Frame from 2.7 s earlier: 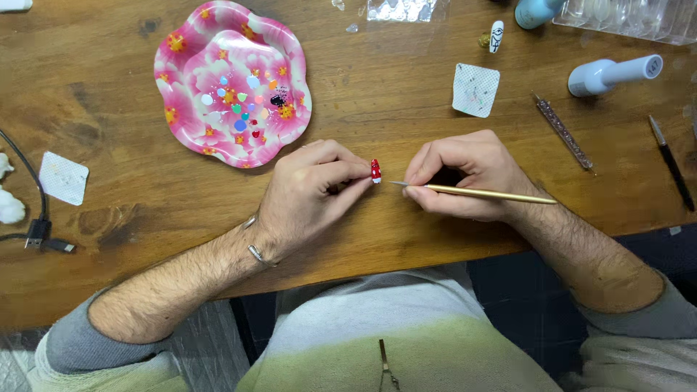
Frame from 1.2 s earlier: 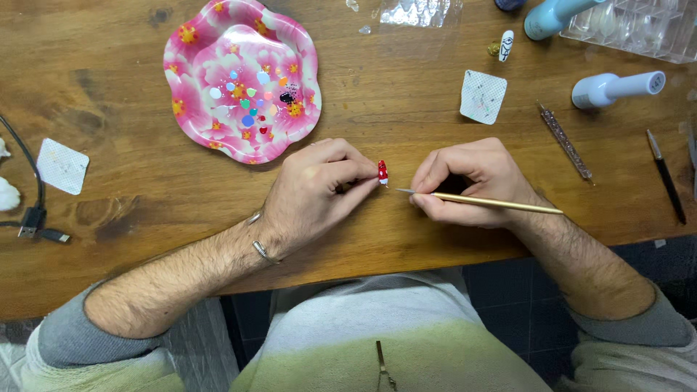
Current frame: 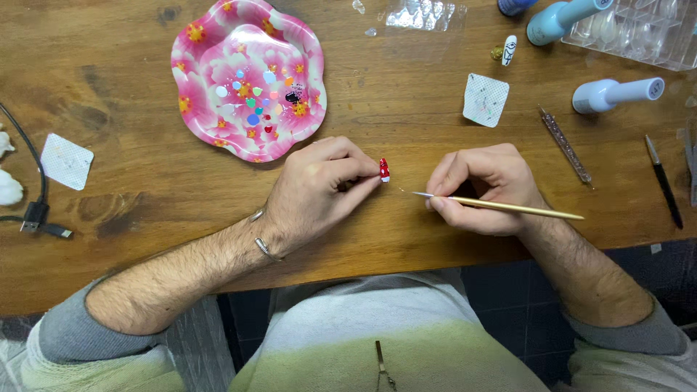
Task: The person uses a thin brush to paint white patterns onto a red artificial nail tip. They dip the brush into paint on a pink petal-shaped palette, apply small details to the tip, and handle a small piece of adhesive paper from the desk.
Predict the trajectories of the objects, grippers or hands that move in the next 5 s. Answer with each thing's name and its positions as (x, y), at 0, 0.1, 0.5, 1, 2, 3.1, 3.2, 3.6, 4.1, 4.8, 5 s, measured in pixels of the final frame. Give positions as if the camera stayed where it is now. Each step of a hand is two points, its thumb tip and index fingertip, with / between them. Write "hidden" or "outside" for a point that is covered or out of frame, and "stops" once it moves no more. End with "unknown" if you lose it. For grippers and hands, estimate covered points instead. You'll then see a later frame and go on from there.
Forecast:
thin gold nail art brush: (497, 206) (505, 211) (515, 222) (514, 236) (510, 239) (567, 263) (569, 265) (584, 266) (587, 267) (580, 262) (575, 260)
left hand: (375, 175)/(382, 176) (374, 174)/(381, 175) (369, 172)/(373, 168) (394, 224)/(397, 215) (397, 214)/(393, 213) (435, 147)/(435, 153) (445, 136)/(446, 144) (484, 106)/(484, 112) (476, 81)/(455, 85) (460, 112)/(494, 38) (406, 101)/(427, 71)
right hand: (429, 200)/(439, 201) (435, 203)/(444, 204) (444, 211)/(456, 215) (446, 229)/(460, 231) (443, 232)/(456, 234) (503, 240)/(517, 242) (507, 241)/(521, 243) (518, 236)/(535, 241) (522, 236)/(539, 240) (520, 232)/(536, 234) (517, 232)/(533, 236)

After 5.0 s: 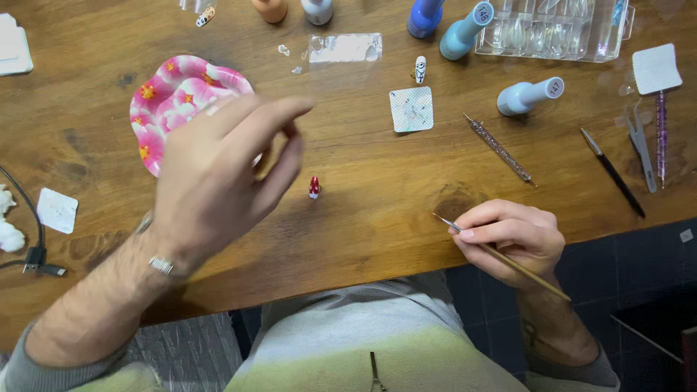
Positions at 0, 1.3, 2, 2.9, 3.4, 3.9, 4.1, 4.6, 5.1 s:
thin gold nail art brush: (504, 258) (503, 253) (459, 238) (396, 198) (389, 197) (394, 198) (389, 196) stops
left hand: (299, 131)/(306, 106) (407, 269)/(421, 255) (296, 209)/(295, 185) (312, 194)/(309, 166) (311, 194)/(306, 155) (310, 194)/(304, 153) stops
right hand: (452, 236)/(463, 239) (452, 232)/(461, 235) (400, 221)/(409, 223) (333, 202)/(346, 201) stops

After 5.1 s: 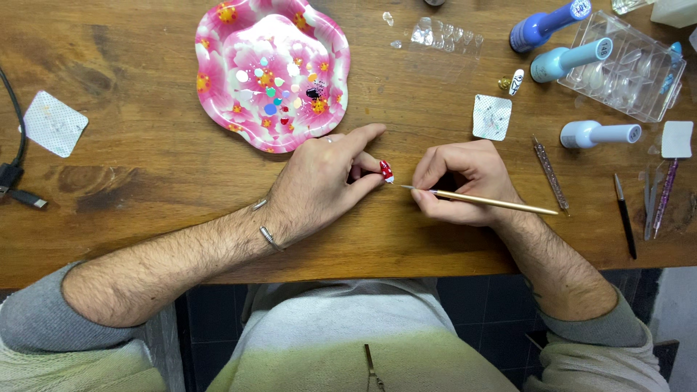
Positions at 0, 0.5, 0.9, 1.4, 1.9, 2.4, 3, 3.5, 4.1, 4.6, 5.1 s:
thin gold nail art brush: (478, 199) (476, 197) (477, 200) (473, 199) (480, 201) (481, 200) (484, 196) (498, 186) (481, 200) stops
left hand: (376, 177)/(388, 131) (376, 178)/(388, 131) (376, 178)/(387, 131) (375, 177)/(387, 131) (375, 178)/(387, 132) (376, 178)/(388, 131) (376, 178)/(388, 130) (372, 178)/(391, 127) (373, 179)/(379, 146) stops
right hand: (408, 190)/(420, 194) (408, 187)/(418, 193) (407, 190)/(419, 193) (406, 189)/(416, 194) (407, 192)/(421, 196) (409, 190)/(423, 194) (411, 188)/(425, 190) (427, 182)/(439, 181) (412, 187)/(424, 188) (407, 184)/(420, 187) (405, 186)/(421, 189)

